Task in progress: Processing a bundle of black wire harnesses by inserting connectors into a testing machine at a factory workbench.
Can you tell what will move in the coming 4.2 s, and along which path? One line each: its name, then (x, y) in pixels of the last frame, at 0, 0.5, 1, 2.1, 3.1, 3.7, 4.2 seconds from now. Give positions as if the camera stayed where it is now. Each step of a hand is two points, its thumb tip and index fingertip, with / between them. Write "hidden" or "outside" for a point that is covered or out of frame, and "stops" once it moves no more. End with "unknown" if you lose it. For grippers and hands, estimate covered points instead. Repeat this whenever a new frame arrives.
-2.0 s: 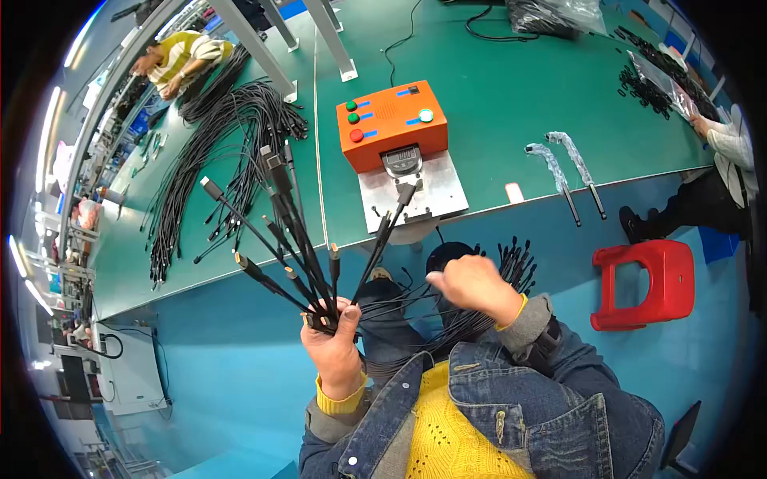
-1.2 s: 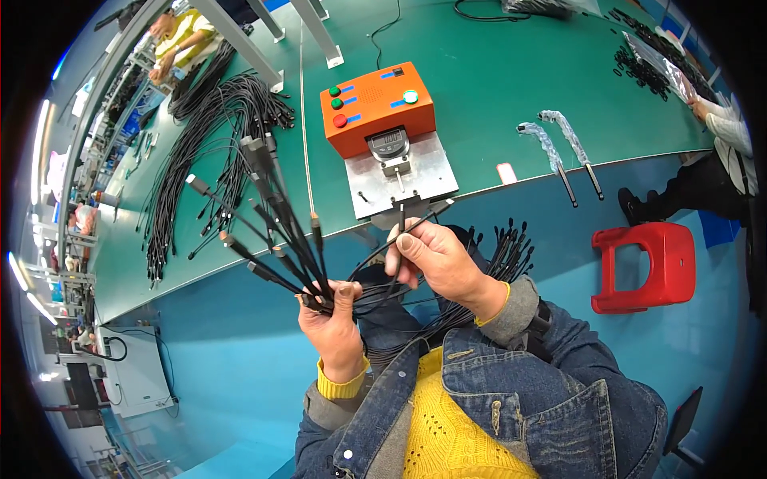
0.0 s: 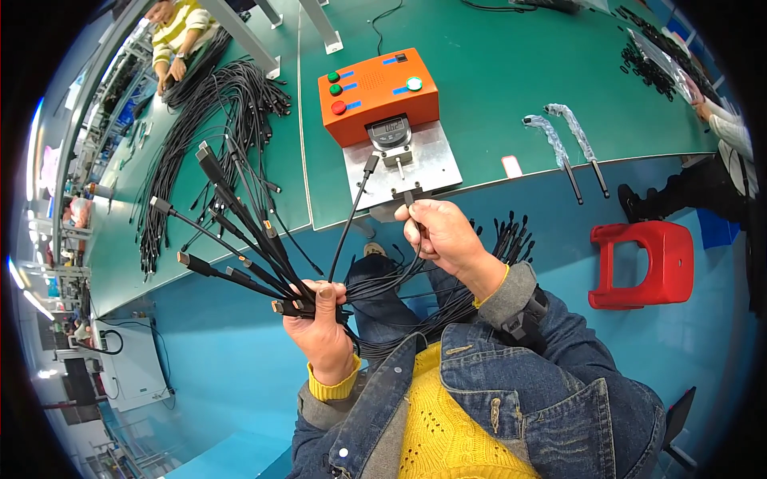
bundle of black cables: (297, 293) (299, 294) (304, 294) (313, 291) (318, 293) (325, 295) (354, 295)
black cable with connector: hidden hidden hidden (413, 206) (409, 202) (423, 248) hidden
left hand: (326, 286)/(323, 288) (327, 287)/(323, 289) (336, 292)/(329, 294) (337, 288)/(334, 283) (338, 290)/(329, 284) (348, 292)/(342, 287) (375, 294)/(363, 291)

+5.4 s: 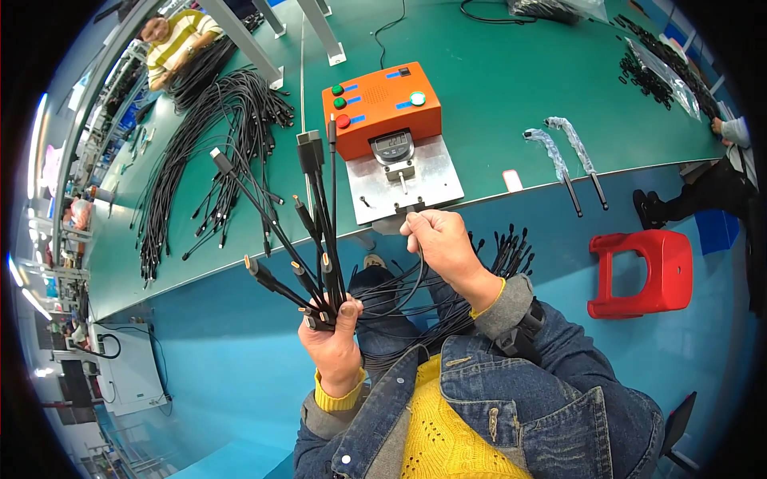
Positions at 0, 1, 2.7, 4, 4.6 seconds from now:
black cable with connector: hidden hidden (411, 218) (411, 213) (412, 247)
right hand: (411, 216)/(406, 235) (415, 237)/(418, 253) (414, 226)/(406, 243) (412, 220)/(403, 236) (423, 256)/(434, 262)

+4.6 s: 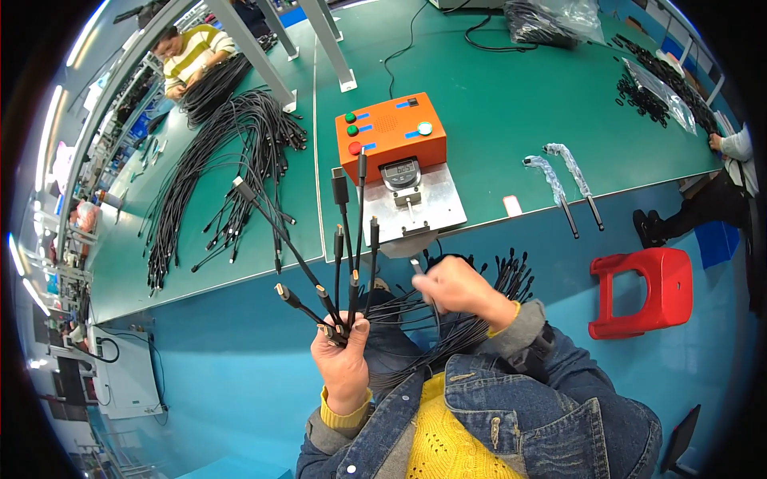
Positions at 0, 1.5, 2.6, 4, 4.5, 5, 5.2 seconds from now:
left hand: (364, 323)/(355, 322) (359, 317)/(357, 315) (367, 326)/(360, 324) (344, 315)/(348, 313) (348, 317)/(347, 314) (352, 319)/(350, 318) (354, 319)/(354, 320)
right hand: (428, 277)/(438, 283) (422, 242)/(410, 258) (435, 255)/(441, 256) (422, 246)/(414, 261) (419, 238)/(409, 255) (420, 240)/(411, 256) (418, 254)/(420, 269)

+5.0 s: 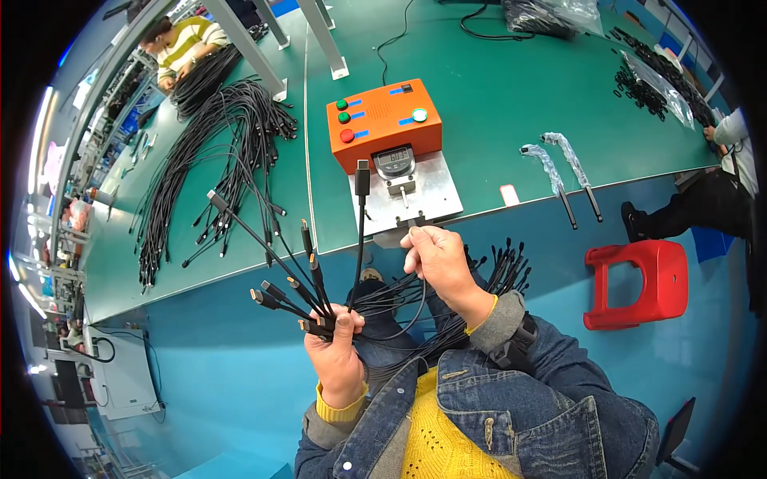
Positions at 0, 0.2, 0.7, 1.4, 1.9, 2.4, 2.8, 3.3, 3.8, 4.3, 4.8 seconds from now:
bundle of black cables: (322, 315) (328, 316) (361, 311) (330, 311) (336, 314) (342, 317) (346, 315) (340, 311) (343, 309) (343, 313) (345, 315)
black cable with connector: hidden hidden (450, 198) (416, 230) (412, 226) (413, 225) hidden hidden hidden hidden hidden
black cable with connector: hidden hidden hidden hidden hidden hidden hidden (417, 233) (414, 227) (413, 225) (424, 262)
left hand: (345, 314)/(342, 313) (347, 314)/(347, 315) (377, 311)/(378, 311) (345, 311)/(352, 304) (355, 314)/(358, 311) (360, 316)/(362, 312) (371, 311)/(368, 307) (359, 300)/(362, 293) (360, 303)/(362, 297) (362, 306)/(362, 306) (370, 308)/(362, 309)
right hand: (414, 231)/(405, 248) (412, 246)/(414, 261) (443, 214)/(419, 227) (417, 237)/(410, 245) (412, 230)/(407, 244) (415, 233)/(408, 246) (411, 258)/(422, 244) (420, 237)/(404, 251) (416, 232)/(404, 249) (414, 228)/(402, 246) (426, 268)/(438, 271)

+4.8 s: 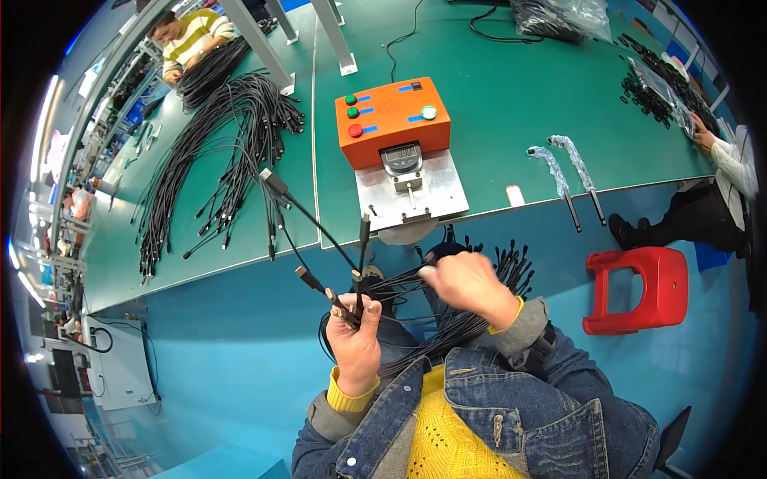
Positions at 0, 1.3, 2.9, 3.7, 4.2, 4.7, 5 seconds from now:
left hand: (374, 304)/(366, 305) (352, 298)/(360, 297) (380, 297)/(379, 293) (361, 293)/(360, 286) (365, 298)/(362, 292) (382, 305)/(373, 291) (382, 299)/(375, 281)
right hand: (430, 266)/(442, 269) (423, 231)/(408, 251) (440, 250)/(455, 228) (420, 237)/(412, 254) (419, 228)/(411, 249) (420, 233)/(410, 252) (446, 255)/(459, 250)

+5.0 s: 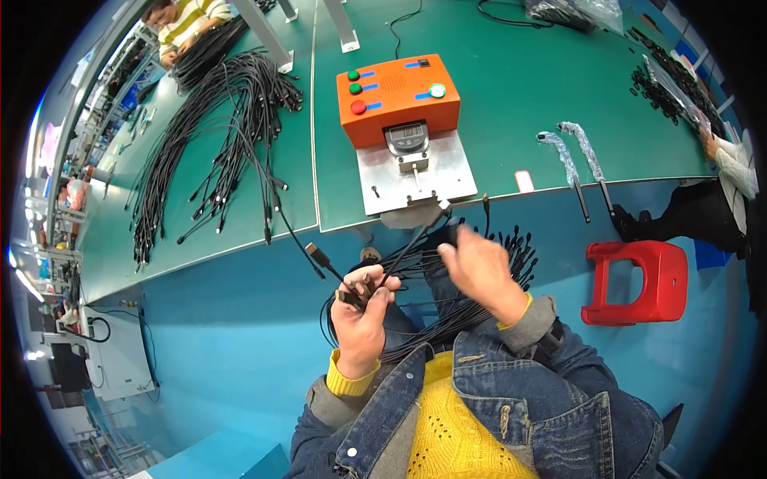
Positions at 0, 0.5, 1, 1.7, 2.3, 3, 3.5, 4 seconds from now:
bundle of black cables: (356, 293) (355, 294) (359, 289) (366, 286) (367, 288) (380, 270) (353, 264) (365, 268)
black cable with connector: hidden (437, 214) (420, 212) (423, 209) (420, 212) hidden hidden hidden
left hand: (383, 289)/(376, 270) (384, 287)/(381, 274) (385, 291)/(381, 279) (387, 293)/(382, 277) (389, 296)/(385, 280) (401, 285)/(396, 263) (375, 268)/(372, 260) (383, 272)/(380, 264)
right hand: (449, 242)/(463, 237) (438, 223)/(425, 236) (423, 220)/(413, 234) (422, 212)/(410, 228) (424, 217)/(412, 232) (404, 289)/(395, 272) (426, 231)/(417, 244) (423, 222)/(420, 234)

